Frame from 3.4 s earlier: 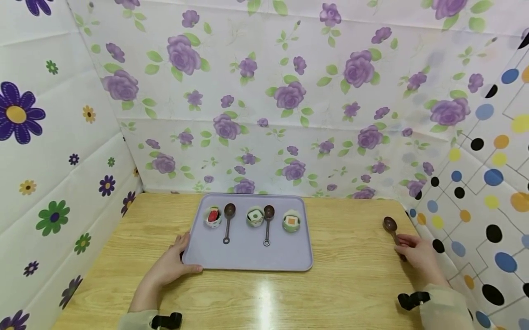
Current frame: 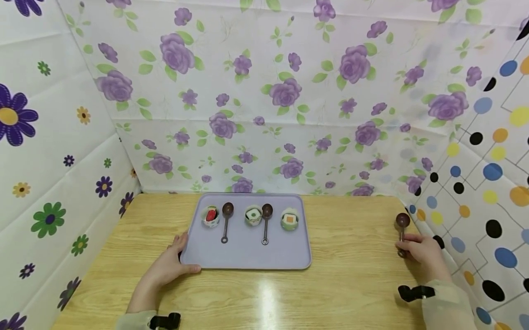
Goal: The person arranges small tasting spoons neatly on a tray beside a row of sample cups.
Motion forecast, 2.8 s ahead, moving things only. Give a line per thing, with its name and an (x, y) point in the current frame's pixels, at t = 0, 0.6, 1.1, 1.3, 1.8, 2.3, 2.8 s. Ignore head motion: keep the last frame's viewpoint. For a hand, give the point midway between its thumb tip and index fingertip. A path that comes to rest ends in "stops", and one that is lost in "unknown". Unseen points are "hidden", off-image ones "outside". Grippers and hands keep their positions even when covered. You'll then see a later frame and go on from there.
small brown spoon: (402, 233) (391, 231) (365, 225) (349, 225) (318, 225) (303, 221) (300, 221)
right hand: (392, 237) (382, 235) (358, 229) (342, 229) (314, 229) (300, 224) (296, 225)

